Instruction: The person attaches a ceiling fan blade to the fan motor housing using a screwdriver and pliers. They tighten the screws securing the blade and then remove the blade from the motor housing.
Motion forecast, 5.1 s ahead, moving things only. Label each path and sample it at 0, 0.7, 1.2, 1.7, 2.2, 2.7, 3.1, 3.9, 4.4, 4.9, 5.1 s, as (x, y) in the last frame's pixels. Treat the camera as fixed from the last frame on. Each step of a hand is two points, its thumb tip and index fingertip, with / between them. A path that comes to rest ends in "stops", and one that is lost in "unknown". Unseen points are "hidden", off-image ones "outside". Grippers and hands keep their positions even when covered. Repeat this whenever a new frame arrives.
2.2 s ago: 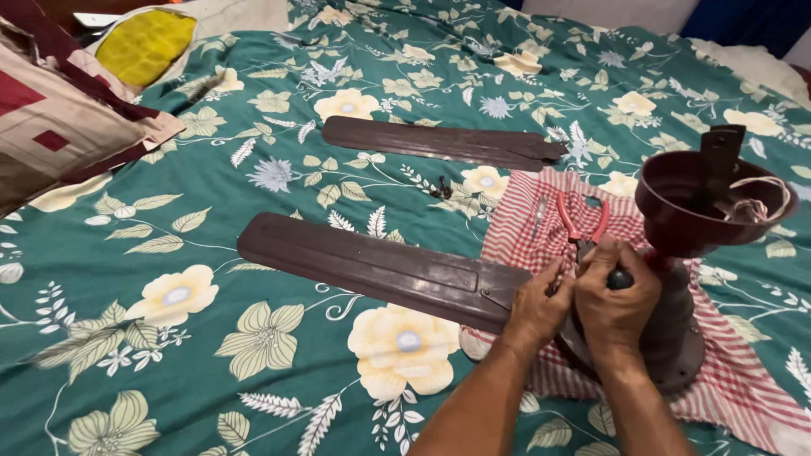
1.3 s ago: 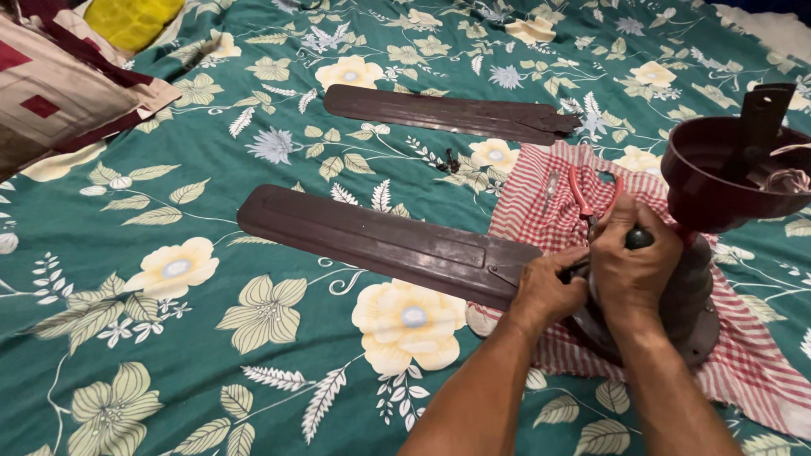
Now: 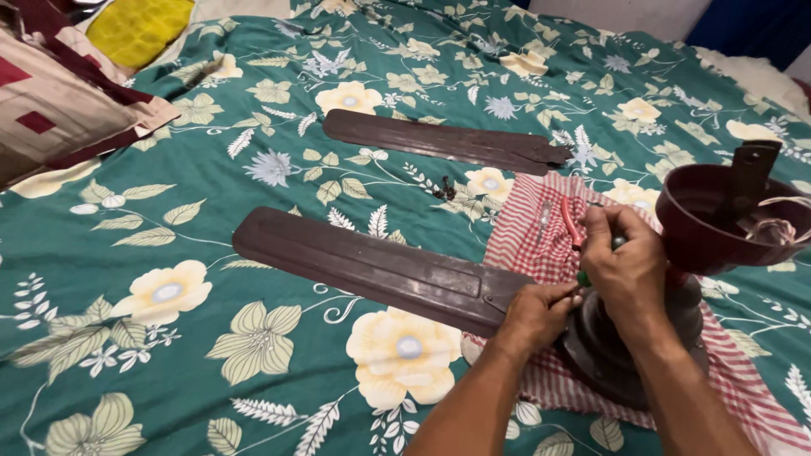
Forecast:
right hand: (591, 211)/(587, 223) (586, 257)/(594, 243) (573, 250)/(584, 225) (585, 244)/(600, 221) (579, 238)/(599, 215) (590, 249)/(592, 241) (593, 270)/(582, 259) (581, 268)/(582, 253) (582, 268)/(591, 249) (588, 264)/(594, 254) (596, 267)/(587, 258)

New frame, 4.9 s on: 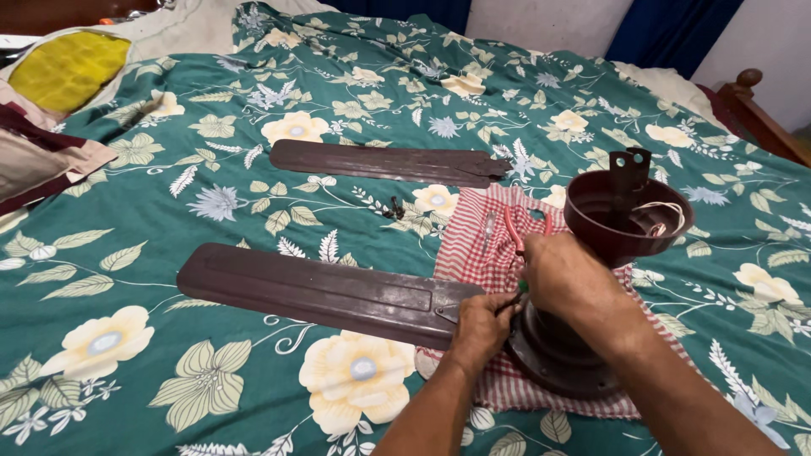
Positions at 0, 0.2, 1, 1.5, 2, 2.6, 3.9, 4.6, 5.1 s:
green-handled screwdriver: (522, 286) (523, 285) (527, 286) (535, 294) (555, 321) (539, 347) (426, 262) (413, 243) (410, 245)
left hand: (512, 307)/(519, 297) (513, 308)/(520, 297) (513, 317)/(520, 302) (509, 306)/(513, 300) (508, 309)/(505, 301) (493, 286)/(490, 271) (413, 225)/(419, 226) (390, 204)/(403, 215) (377, 203)/(398, 217)
right hand: (525, 274)/(530, 264) (532, 277)/(524, 269) (533, 281)/(530, 272) (543, 291)/(547, 282) (569, 330)/(579, 325) (526, 345)/(528, 344) (420, 231)/(419, 225) (398, 221)/(396, 213) (403, 234)/(400, 215)

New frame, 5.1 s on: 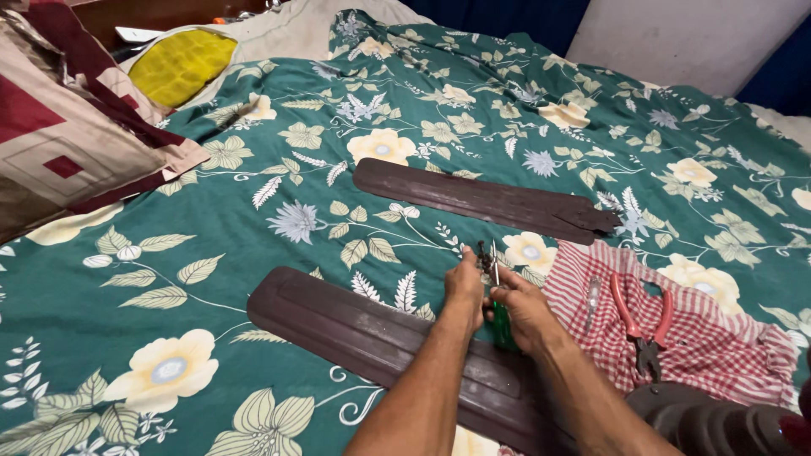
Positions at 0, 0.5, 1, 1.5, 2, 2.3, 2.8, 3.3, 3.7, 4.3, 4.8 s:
green-handled screwdriver: (501, 310) (561, 331) (599, 345) (602, 335) stops
brown fan blade: (390, 348) (390, 348) (390, 348) (390, 348) (390, 348) (417, 358) (421, 357) (423, 355) (428, 351) (435, 343) (475, 242)
left hand: (465, 249)/(487, 268) (514, 280)/(531, 298) (562, 293)/(582, 309) (581, 313)/(593, 331) (586, 405)/(564, 374) (611, 414)/(556, 369) (619, 417)/(561, 370) (582, 387)/(543, 354) (582, 388)/(539, 352) (539, 362)/(493, 317) (427, 282)/(363, 273)
right hand: (491, 291)/(489, 266) (555, 305)/(564, 286) (598, 321)/(615, 315) (618, 385)/(618, 375) outside/(613, 450) (620, 449)/(611, 437) (600, 441)/(595, 419) (648, 422)/(610, 393) (617, 439)/(602, 438) (600, 401)/(594, 391) (633, 319)/(650, 313)

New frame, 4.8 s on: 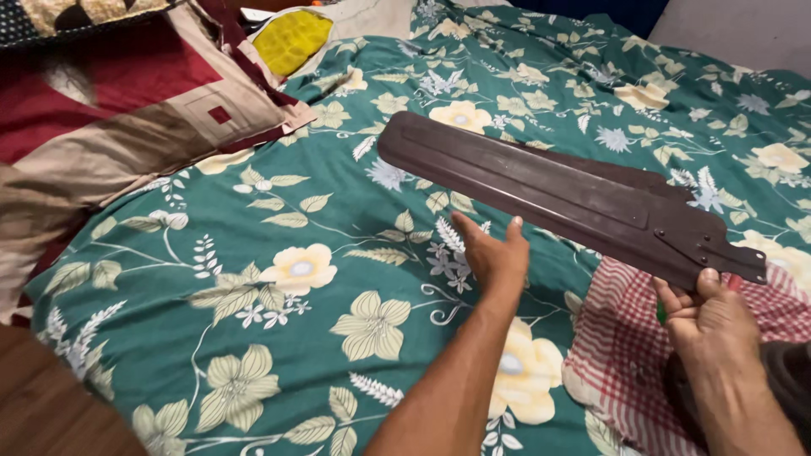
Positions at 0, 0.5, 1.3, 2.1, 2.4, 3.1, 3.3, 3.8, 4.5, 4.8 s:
brown fan blade: (558, 198) (541, 182) (547, 168) (555, 172) (545, 170) stops
small clear-handled tester screwdriver: (668, 261) (668, 261) (668, 261) (668, 261) (668, 261) (668, 261) (663, 250) (663, 271) outside outside
brown fan motor with canopy: (779, 399) (779, 399) (779, 399) (779, 399) (779, 399) (779, 399) (779, 399) (779, 399) outside outside
left hand: (517, 221)/(459, 212) (512, 192)/(508, 194) (530, 170)/(528, 170) (566, 176)/(555, 180) (610, 207)/(587, 195) (652, 337)/(652, 312) (651, 339)/(650, 311) (644, 327)/(653, 316) outside outside
right hand: (709, 276)/(728, 274) (667, 214)/(670, 207) (642, 204)/(644, 200) (638, 216)/(638, 215) (656, 232)/(643, 227) (666, 272)/(665, 256) (655, 273)/(655, 261) (655, 287)/(661, 269) outside outside

